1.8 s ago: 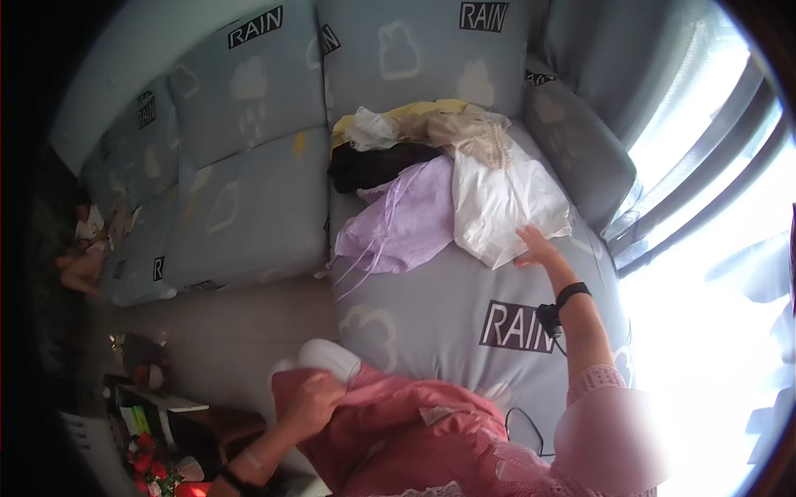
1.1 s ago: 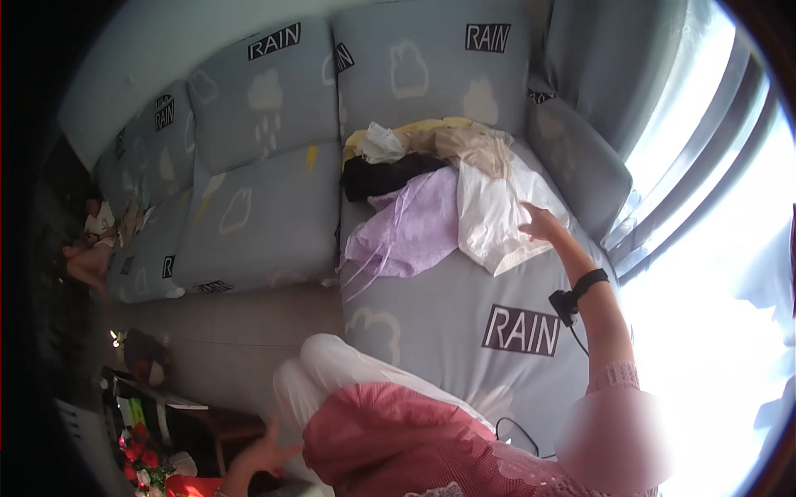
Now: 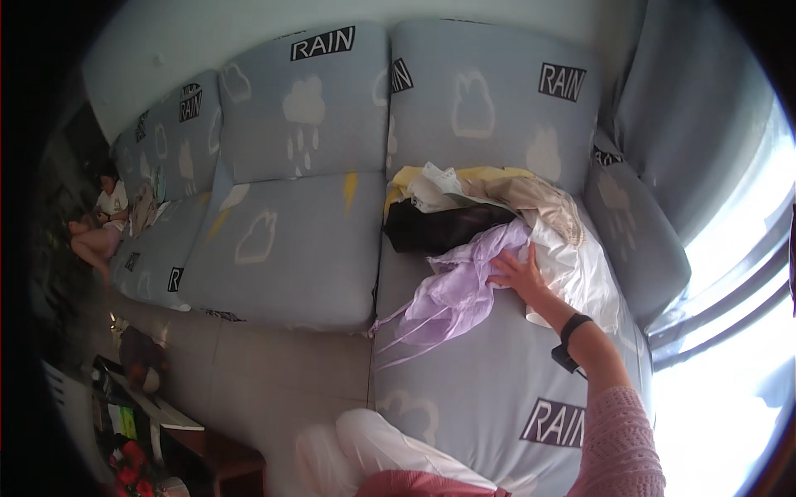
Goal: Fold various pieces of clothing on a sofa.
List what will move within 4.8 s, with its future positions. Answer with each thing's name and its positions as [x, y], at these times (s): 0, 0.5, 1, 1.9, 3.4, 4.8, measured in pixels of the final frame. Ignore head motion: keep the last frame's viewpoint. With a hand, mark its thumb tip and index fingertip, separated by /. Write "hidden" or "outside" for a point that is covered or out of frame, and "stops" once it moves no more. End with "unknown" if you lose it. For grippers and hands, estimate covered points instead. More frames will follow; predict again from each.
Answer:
white cropped pants: [575, 276] [556, 240] [551, 246] [586, 294] [613, 367] [600, 382]
pile of lilac, black and beige clothes: [470, 255] [460, 198] [460, 212] stops
light green hand fan: hidden hidden hidden hidden [467, 299] [335, 198]
left hand: outside outside [279, 482]/[291, 488] [449, 350]/[449, 355] [415, 398]/[421, 408] [461, 370]/[466, 369]
right hand: [506, 282]/[486, 279] [479, 258]/[462, 231] [567, 326]/[566, 295] [683, 352]/[679, 339] [456, 390]/[455, 390] [642, 447]/[655, 455]

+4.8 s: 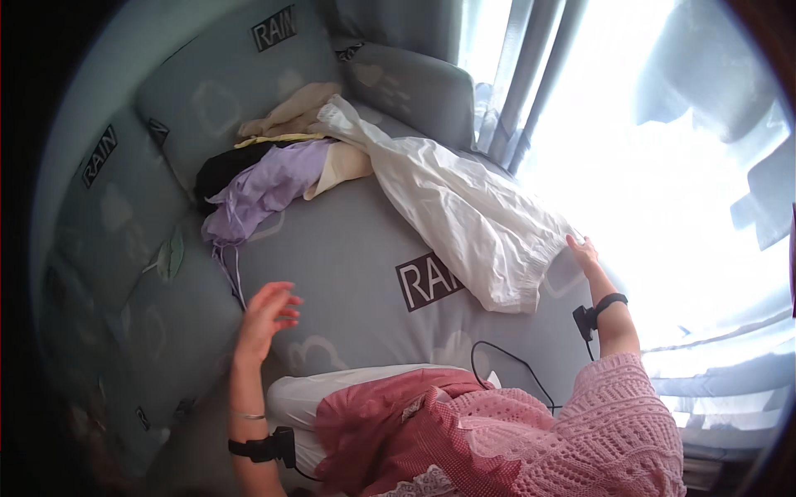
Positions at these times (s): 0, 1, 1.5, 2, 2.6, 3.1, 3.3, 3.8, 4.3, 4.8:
white cropped pants: [473, 217] [286, 221] [149, 69] [144, 134] [146, 167] [168, 101] [168, 106] [132, 82] [104, 137] hidden
left hand: [283, 292]/[292, 289] [245, 301]/[268, 293] unknown
right hand: [566, 240]/[591, 238] [240, 124]/[242, 107] unknown

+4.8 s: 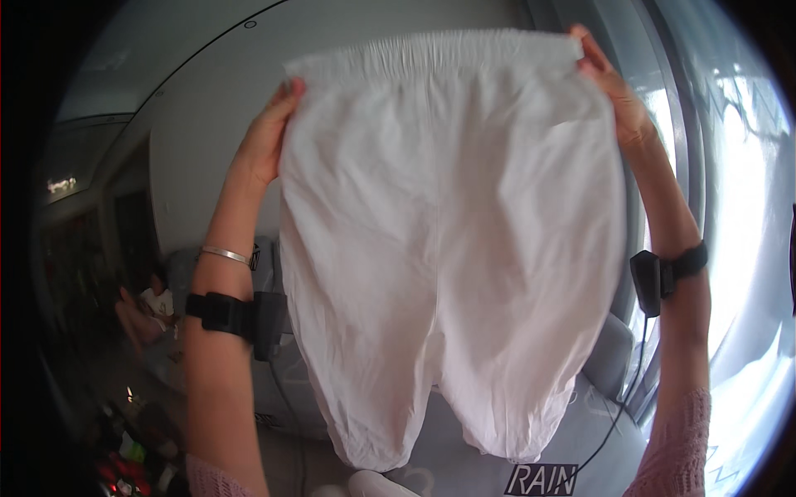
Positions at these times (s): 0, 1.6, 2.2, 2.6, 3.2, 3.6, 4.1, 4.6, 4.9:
white cropped pants: [442, 236] [536, 286] [485, 331] [455, 323] [351, 282] [470, 397] [518, 445] [511, 459] [503, 458]
left hand: [318, 83]/[332, 87] [445, 298]/[501, 302] [404, 258]/[410, 255] [368, 264]/[370, 256] [298, 211]/[295, 200] [453, 441]/[452, 432] outside/[528, 492] [445, 475]/[447, 478] [432, 466]/[431, 469]

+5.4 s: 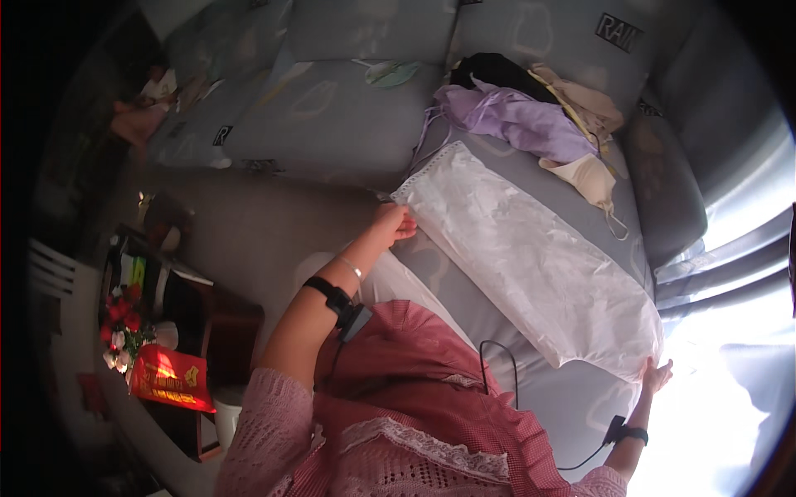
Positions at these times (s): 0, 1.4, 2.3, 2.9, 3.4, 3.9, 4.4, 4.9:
left hand: [408, 205]/[408, 211] [443, 158]/[450, 147] [454, 154]/[437, 162] [449, 156]/[436, 152] [447, 152]/[451, 146] [456, 168]/[470, 153] [458, 198]/[457, 165] [413, 192]/[401, 204]
right hand: [650, 358]/[668, 358] [615, 331]/[626, 320] [639, 308]/[645, 305] [641, 302]/[642, 303] [638, 305]/[642, 304] [569, 278]/[582, 252] [566, 260]/[581, 237] [508, 302]/[514, 272]

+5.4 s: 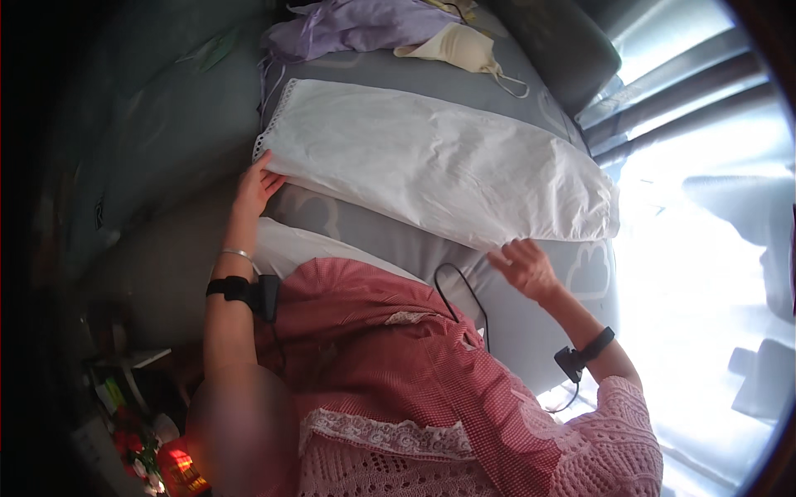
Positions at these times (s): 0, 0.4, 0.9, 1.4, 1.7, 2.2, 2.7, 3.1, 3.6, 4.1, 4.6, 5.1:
white cropped pants: [442, 168] [440, 167] [441, 166] [441, 169] [431, 168] [430, 162] [422, 159] [435, 162] [440, 182] [449, 182] [452, 181] [450, 187]
left hand: [270, 151]/[273, 154] [280, 154]/[287, 167] [266, 146]/[266, 155] [273, 152]/[272, 148] [272, 152]/[268, 147] [270, 166]/[260, 164] [266, 175]/[258, 172] [256, 175]/[261, 174] [257, 177]/[258, 176] [253, 173]/[258, 172] [255, 174]/[260, 173] [250, 180]/[254, 180]
right hand: [504, 257]/[499, 249] [513, 263]/[500, 251] [519, 258]/[507, 246] [512, 274]/[507, 263] [508, 274]/[503, 265] [453, 268]/[445, 231] [354, 227]/[328, 199] [266, 199]/[253, 181] [588, 193]/[603, 182] [599, 228]/[598, 219] [600, 226]/[602, 222] [594, 227]/[600, 239]

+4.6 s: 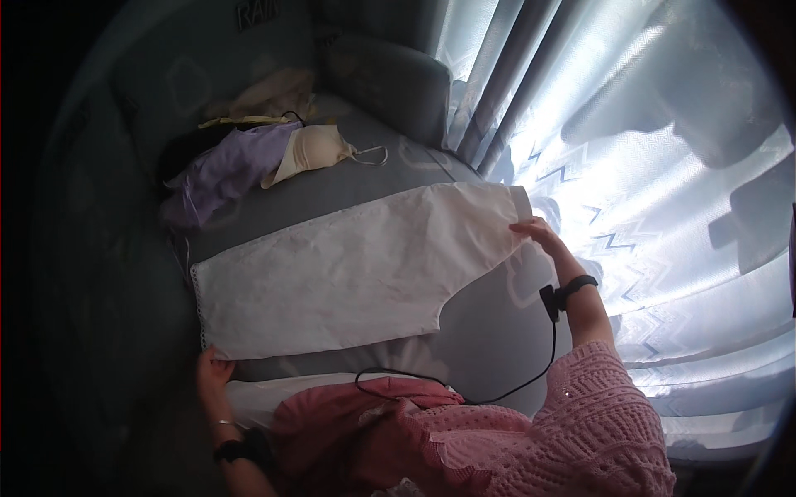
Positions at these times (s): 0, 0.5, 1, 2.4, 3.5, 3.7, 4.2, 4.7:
white cropped pants: [367, 271] [371, 275] [357, 274] [354, 271] [352, 279] stops
left hand: [210, 344]/[214, 341] [210, 349]/[213, 347] [214, 324]/[207, 328] [204, 264]/[207, 263] [238, 271]/[228, 253] [262, 245]/[253, 227] [238, 262]/[224, 249] [319, 286]/[314, 262]
right hand: [515, 227]/[517, 220] [513, 230]/[527, 234] [516, 189]/[515, 201] [505, 195]/[504, 196] [353, 238]/[345, 212] [357, 224]/[353, 198] [437, 211]/[433, 191] [360, 264]/[354, 237]

